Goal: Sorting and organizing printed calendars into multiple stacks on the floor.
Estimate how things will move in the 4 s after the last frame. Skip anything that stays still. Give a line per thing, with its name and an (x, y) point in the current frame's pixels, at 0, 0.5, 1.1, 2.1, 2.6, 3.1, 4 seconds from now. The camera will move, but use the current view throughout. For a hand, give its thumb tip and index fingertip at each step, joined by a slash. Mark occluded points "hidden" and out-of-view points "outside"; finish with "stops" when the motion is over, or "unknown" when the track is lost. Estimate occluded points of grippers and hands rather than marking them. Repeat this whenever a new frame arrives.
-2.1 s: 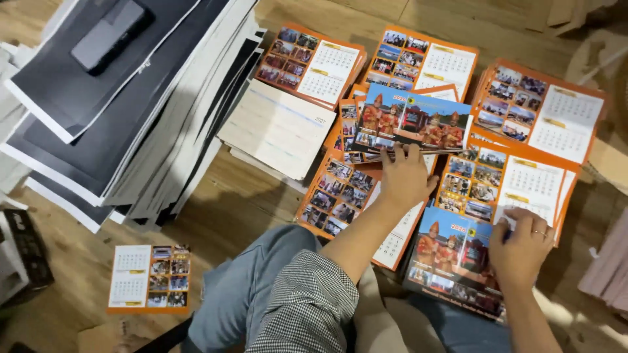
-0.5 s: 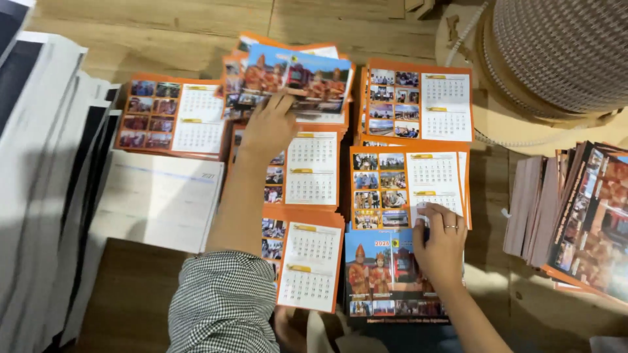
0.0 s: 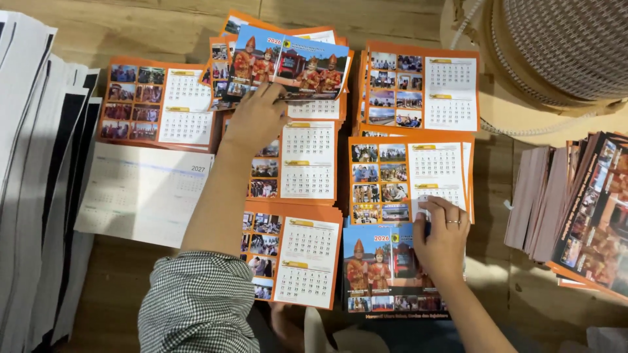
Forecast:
set of calendar pages with blue cover: (286, 69) (284, 66) (171, 77) (188, 105) (109, 89) (175, 205) (160, 210)
left hand: (289, 118)/(280, 112) (283, 105)/(285, 100) (167, 130)/(167, 132) (196, 141)/(189, 142) (68, 152)/(96, 144) (187, 260)/(182, 252) (176, 245)/(171, 249)

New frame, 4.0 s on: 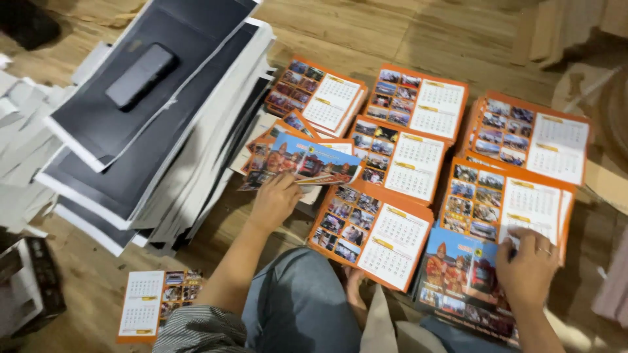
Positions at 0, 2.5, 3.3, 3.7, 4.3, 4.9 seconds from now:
set of calendar pages with blue cover: (302, 163) (449, 271) (466, 265) (450, 279) (445, 270) (478, 293)
left hand: (302, 192)/(297, 193) (363, 234)/(354, 234) (391, 258)/(388, 246) (390, 267)/(387, 243) (407, 263)/(393, 226) (404, 263)/(394, 227)

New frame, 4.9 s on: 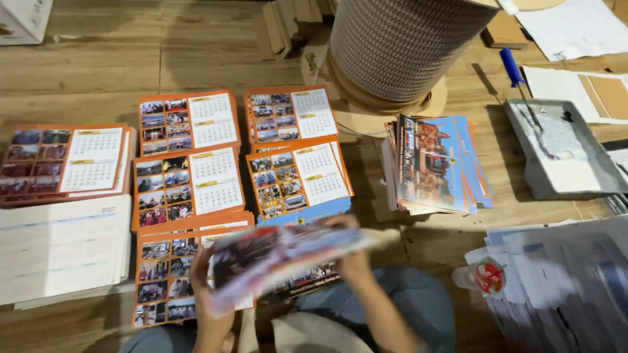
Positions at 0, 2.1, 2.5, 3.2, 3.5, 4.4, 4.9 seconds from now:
set of calendar pages with blue cover: (294, 257) hidden (432, 161) stops
set of calendar pages with blue cover: (306, 216) (306, 216) (302, 257) (279, 179) (279, 181) (296, 69) (277, 107)
left hand: (231, 273)/(204, 248) (217, 254)/(196, 233) (222, 254)/(203, 234) (223, 252)/(204, 231) (222, 250)/(205, 231) (222, 248)/(202, 227) (223, 248)/(201, 224)
right hand: (328, 234)/(329, 223) (367, 155)/(370, 147) (327, 295)/(330, 290) (292, 215)/(303, 204) (289, 210)/(297, 211) (349, 91)/(354, 91) (292, 135)/(297, 137)

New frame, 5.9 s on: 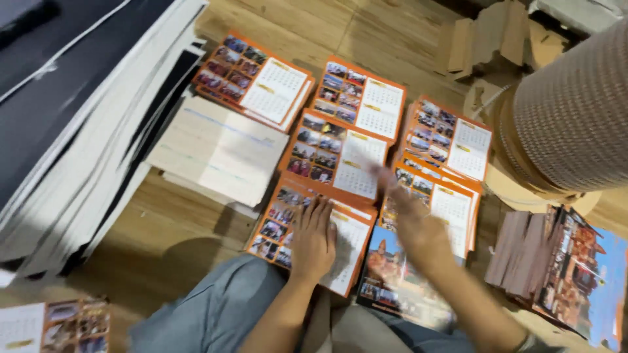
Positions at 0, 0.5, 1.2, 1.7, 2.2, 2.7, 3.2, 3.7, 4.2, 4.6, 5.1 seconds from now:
set of calendar pages with blue cover: (378, 176) (323, 241) (346, 131) (343, 152) (343, 153) (333, 150) (328, 151) (427, 27) (377, 97) stops
left hand: (331, 225)/(331, 202) (214, 223)/(232, 200) (273, 187)/(286, 186) (279, 183)/(288, 186) (280, 183)/(290, 183) (283, 182)/(293, 183) (285, 182)/(293, 184) (289, 184)/(295, 182) (295, 184)/(302, 188) stops
right hand: (390, 202)/(387, 190) (323, 277)/(323, 272) (374, 168)/(375, 163) (336, 189)/(344, 186) (335, 189)/(344, 187) (347, 173)/(350, 173) (346, 182)/(352, 181) (438, 79)/(427, 68) (365, 126)/(377, 130) (361, 125)/(371, 121) (363, 123)/(367, 119)

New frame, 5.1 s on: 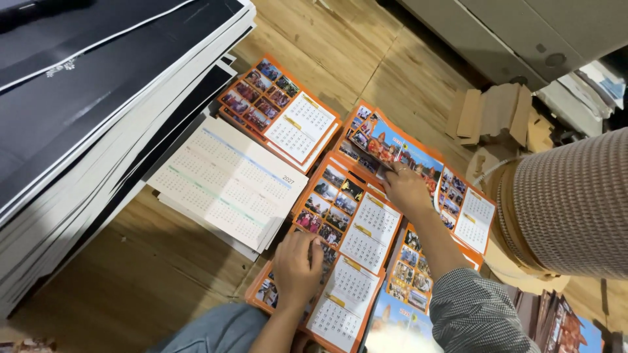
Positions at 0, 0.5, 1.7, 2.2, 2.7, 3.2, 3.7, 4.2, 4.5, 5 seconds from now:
set of calendar pages with blue cover: (400, 157) (394, 155) (388, 169) (392, 169) (393, 168) (328, 86) (320, 124) (281, 96) (252, 189) (258, 192)
right hand: (384, 179)/(387, 175) (404, 174)/(398, 180) (379, 195)/(373, 189) (378, 188)/(377, 188) (373, 189)/(373, 180) (342, 135)/(335, 119) (292, 158)/(308, 154) (310, 141)/(315, 142) (244, 228)/(252, 223) (251, 243)/(256, 235)

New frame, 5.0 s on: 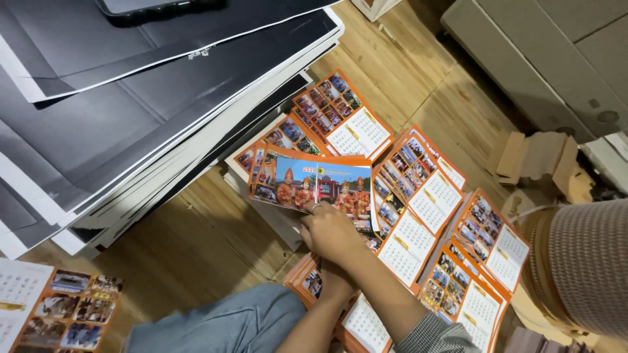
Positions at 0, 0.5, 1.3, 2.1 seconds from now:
set of calendar pages with blue cover: (316, 186) (396, 212) outside outside
left hand: (357, 246)/(358, 250) (325, 231)/(345, 226) (352, 329)/(343, 305) outside/(385, 335)
right hand: (302, 230)/(307, 225) (414, 269)/(420, 269) outside outside

